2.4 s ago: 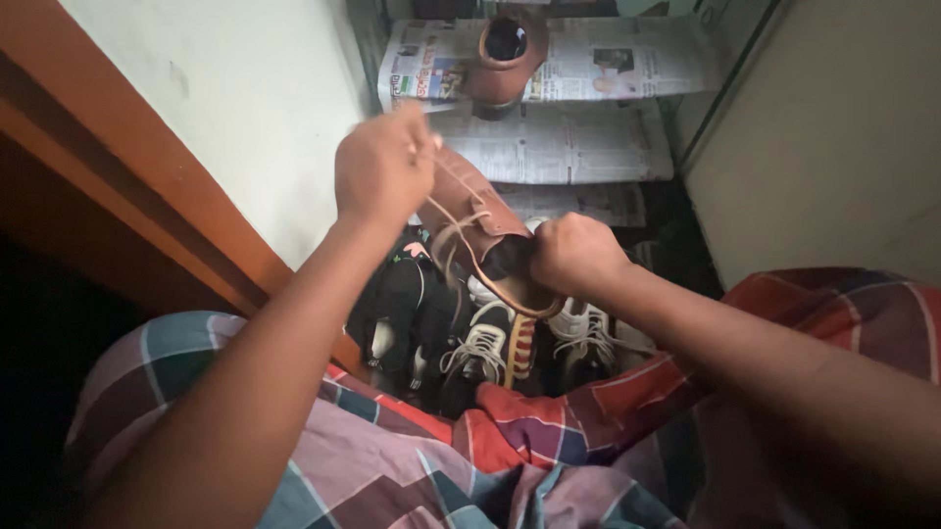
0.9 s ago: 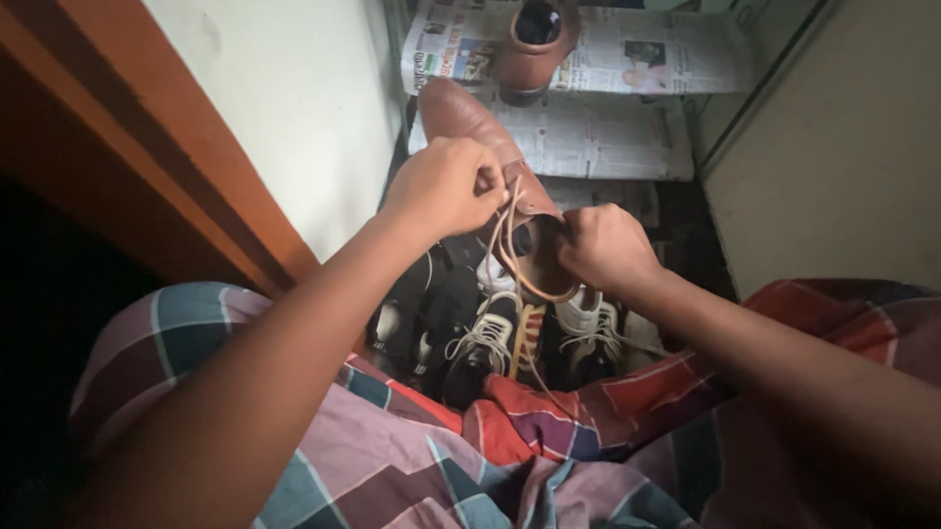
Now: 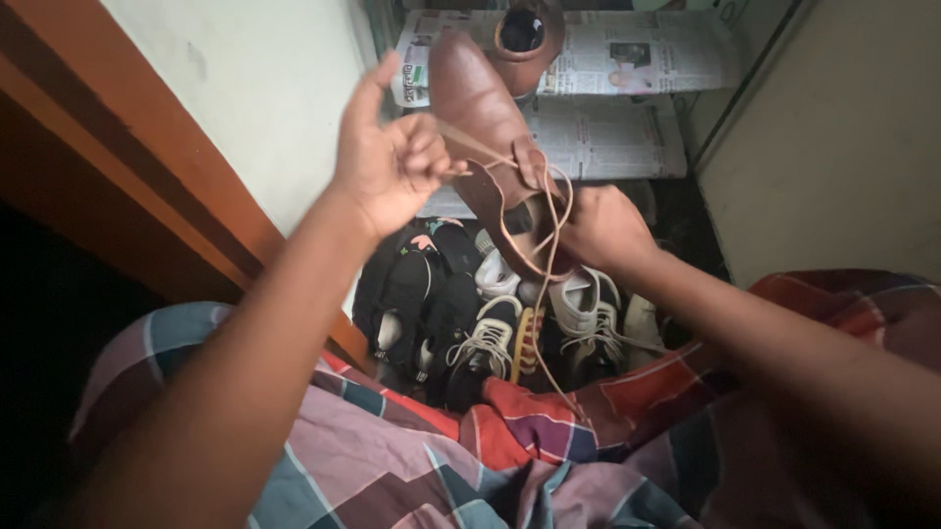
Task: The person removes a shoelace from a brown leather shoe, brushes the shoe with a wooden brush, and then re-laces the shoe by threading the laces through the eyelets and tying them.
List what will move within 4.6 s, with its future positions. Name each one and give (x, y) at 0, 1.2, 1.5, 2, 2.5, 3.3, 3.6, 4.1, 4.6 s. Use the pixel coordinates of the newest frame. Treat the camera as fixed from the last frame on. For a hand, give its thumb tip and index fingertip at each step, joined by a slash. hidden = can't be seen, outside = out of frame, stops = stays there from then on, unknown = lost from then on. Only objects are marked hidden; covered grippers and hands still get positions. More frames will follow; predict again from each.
brown leather shoe: (500, 154) (502, 153) (497, 159) (487, 167) (502, 220) (494, 131) (514, 117) (507, 124) (488, 161)
brown shoelace: (541, 184) (538, 191) (541, 211) (509, 183) (471, 244) (451, 250) (425, 180) (439, 196) (447, 233)
black sock: (518, 219) (514, 212) (512, 225) (503, 226) (504, 221) (506, 211) (526, 185) (522, 195) (517, 223)
left hand: (454, 150)/(457, 165) (490, 151)/(467, 150) (494, 180)/(478, 176) (439, 133)/(431, 115) outside (487, 148)/(487, 144) (376, 85)/(380, 76) (479, 148)/(471, 112) (443, 180)/(456, 177)
right hand: (553, 222)/(572, 223) (562, 212)/(577, 210) (553, 217)/(572, 219) (546, 222)/(561, 225) (568, 251)/(576, 253) (561, 209)/(565, 199) (575, 186)/(583, 195) (578, 195)/(579, 187) (566, 212)/(564, 195)

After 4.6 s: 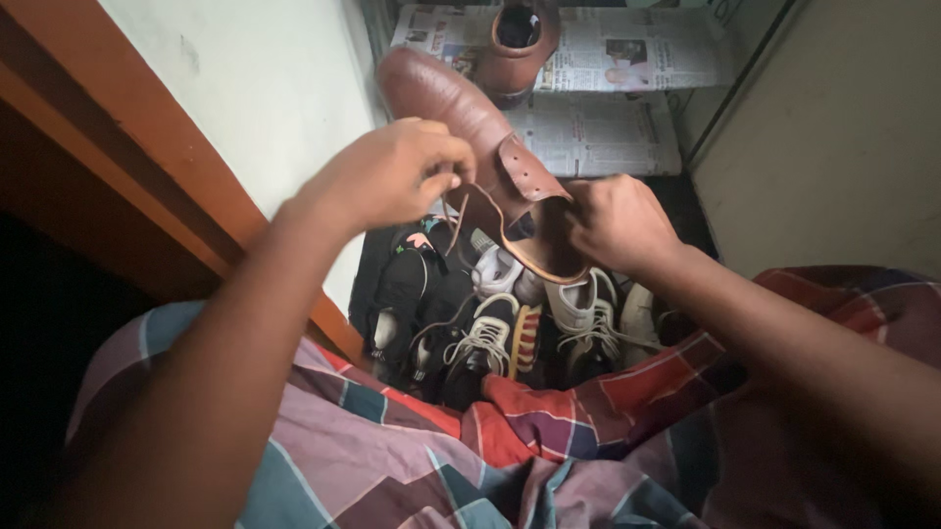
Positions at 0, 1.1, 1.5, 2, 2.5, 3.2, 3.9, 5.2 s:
brown leather shoe: (493, 165) (495, 167) (490, 220) (514, 141) (491, 159) (406, 103) (433, 124) (492, 140)
brown shoelace: (457, 235) (460, 241) (351, 259) (411, 311) stops
black sock: (520, 226) (523, 229) (526, 205) (531, 170) (556, 179) (587, 190) (524, 310) (524, 310)
left hand: (448, 183)/(461, 180) (454, 169)/(466, 169) (305, 73)/(314, 56) (485, 128)/(458, 149) (432, 109)/(520, 141) (311, 43)/(429, 60) (341, 44)/(462, 67) (421, 70)/(489, 107)
right hand: (569, 216)/(567, 199) (567, 217)/(570, 213) (563, 243)/(570, 243) (543, 190)/(541, 214) (528, 211)/(527, 161) (607, 173)/(604, 184) (524, 268)/(532, 269) (513, 363)/(543, 360)

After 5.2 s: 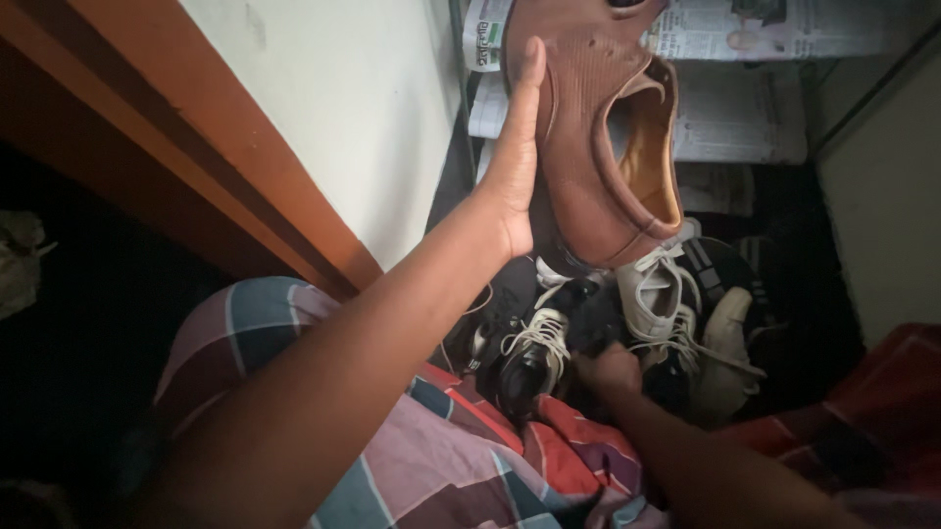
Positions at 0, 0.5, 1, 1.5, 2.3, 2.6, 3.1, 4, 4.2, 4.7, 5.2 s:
brown leather shoe: (595, 125) (604, 243) (606, 230) (601, 203) (538, 152) (556, 142) (589, 206) (689, 125) (637, 146) (582, 120) (504, 78)
wooden shoe brush: hidden hidden hidden hidden (605, 320) (682, 247) hidden outside hidden hidden hidden
left hand: (525, 39)/(591, 81) (559, 171)/(606, 215) (556, 159)/(610, 205) (541, 136)/(597, 178) (472, 91)/(554, 117) (491, 84)/(557, 119) (541, 134)/(619, 187) (636, 129)/(638, 187) (549, 132)/(619, 153) (391, 83)/(580, 55) (342, 72)/(549, 53)
right hand: (573, 356)/(605, 357) (564, 354)/(575, 352) (586, 305)/(591, 304) (569, 367)/(580, 359) (601, 379)/(605, 381) (726, 294)/(729, 294) (618, 203)/(637, 175) (707, 174)/(752, 138) (656, 195)/(695, 162) (619, 193)/(625, 203) (627, 202)/(577, 277)

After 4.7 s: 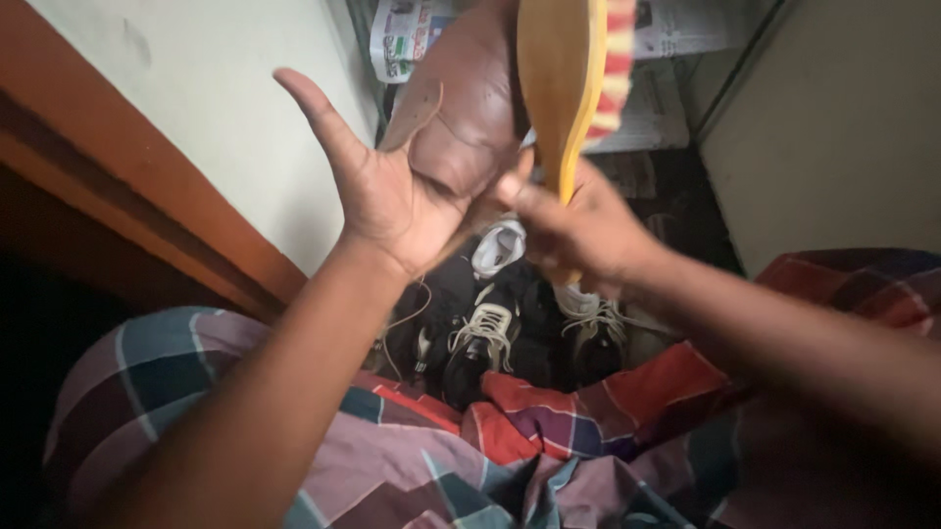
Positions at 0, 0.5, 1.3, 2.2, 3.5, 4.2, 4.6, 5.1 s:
brown leather shoe: (463, 118) (388, 83) (387, 59) (396, 63) (424, 73) (430, 115) (448, 76) (443, 124)
wooden shoe brush: (570, 88) (463, 142) (461, 167) (458, 158) (470, 171) (506, 106) (473, 133) (506, 117)
left hand: (269, 90)/(458, 61) (224, 84)/(425, 59) (205, 58)/(393, 6) (248, 77)/(416, 3) (271, 87)/(426, 43) (293, 112)/(463, 61) (279, 119)/(439, 50) (316, 113)/(467, 76)
right hand: (507, 182)/(516, 191) (503, 185)/(474, 260) (514, 217)/(482, 285) (505, 199)/(458, 265) (497, 217)/(498, 286) (539, 134)/(532, 208) (510, 175)/(536, 231) (540, 143)/(530, 219)

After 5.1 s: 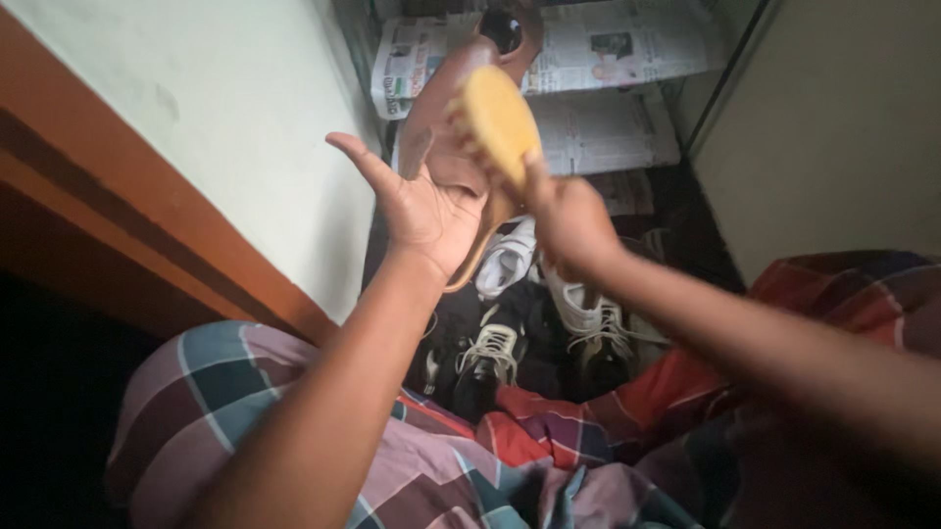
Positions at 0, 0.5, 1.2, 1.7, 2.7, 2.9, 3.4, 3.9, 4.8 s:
brown leather shoe: (438, 140) (469, 156) (394, 96) (370, 83) (368, 84) (376, 86) (402, 95) (406, 77) (420, 107)
wooden shoe brush: (497, 129) (483, 126) (525, 54) (421, 189) (474, 164) (481, 128) (481, 120) (435, 178) (601, 48)
left hand: (319, 138)/(458, 93) (327, 131)/(457, 95) (197, 119)/(368, 44) (212, 128)/(354, 92) (232, 110)/(330, 31) (248, 100)/(361, 25) (279, 112)/(423, 58) (235, 112)/(394, 65) (192, 116)/(405, 38)
right hand: (531, 151)/(527, 224) (518, 152)/(542, 207) (595, 76)/(592, 139) (468, 246)/(484, 292) (497, 193)/(477, 254) (507, 159)/(484, 218) (498, 174)/(488, 219) (471, 247)/(488, 238) (579, 71)/(594, 103)

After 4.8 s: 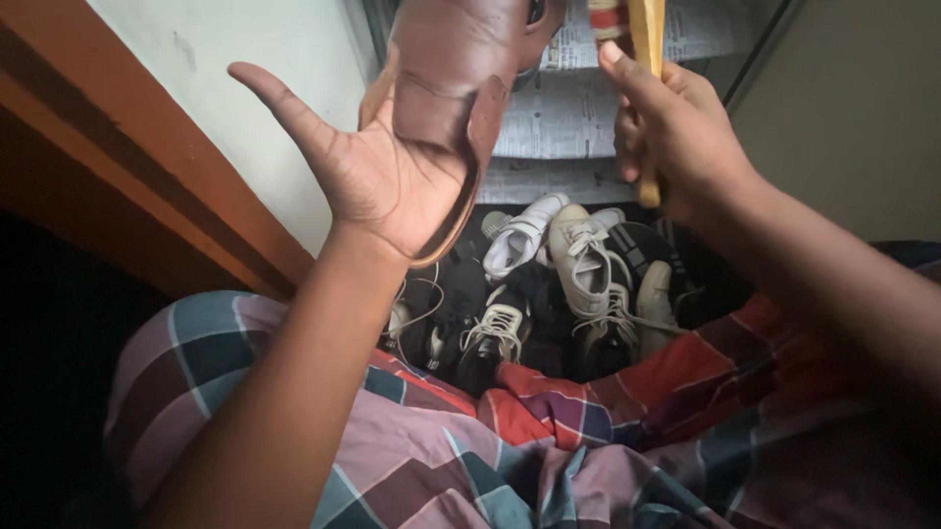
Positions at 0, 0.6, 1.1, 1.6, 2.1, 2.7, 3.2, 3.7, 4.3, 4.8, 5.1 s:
brown leather shoe: (448, 88) (463, 104) (469, 101) (467, 95) (467, 100) (433, 100) (414, 118) (421, 105) (383, 106) (380, 90) (403, 99)
wooden shoe brush: (635, 37) (585, 81) (597, 77) (603, 71) (604, 76) (611, 51) (509, 69) (542, 66) (474, 288) (544, 153) (552, 94)
left hand: (224, 85)/(437, 18) (355, 97)/(478, 34) (350, 49)/(463, 12) (472, 119)/(450, 50) (484, 141)/(442, 67) (410, 82)/(472, 49) (313, 74)/(440, 33) (188, 68)/(357, 40) (180, 90)/(325, 48) (149, 44)/(339, 42) (184, 61)/(384, 57)
right hand: (611, 59)/(623, 94) (543, 150)/(540, 149) (550, 160)/(565, 129) (552, 161)/(570, 123) (556, 164)/(571, 131) (601, 99)/(581, 126) (558, 137)/(566, 110) (570, 122)/(566, 134) (531, 311)/(545, 263) (577, 208)/(594, 184) (550, 147)/(549, 169)

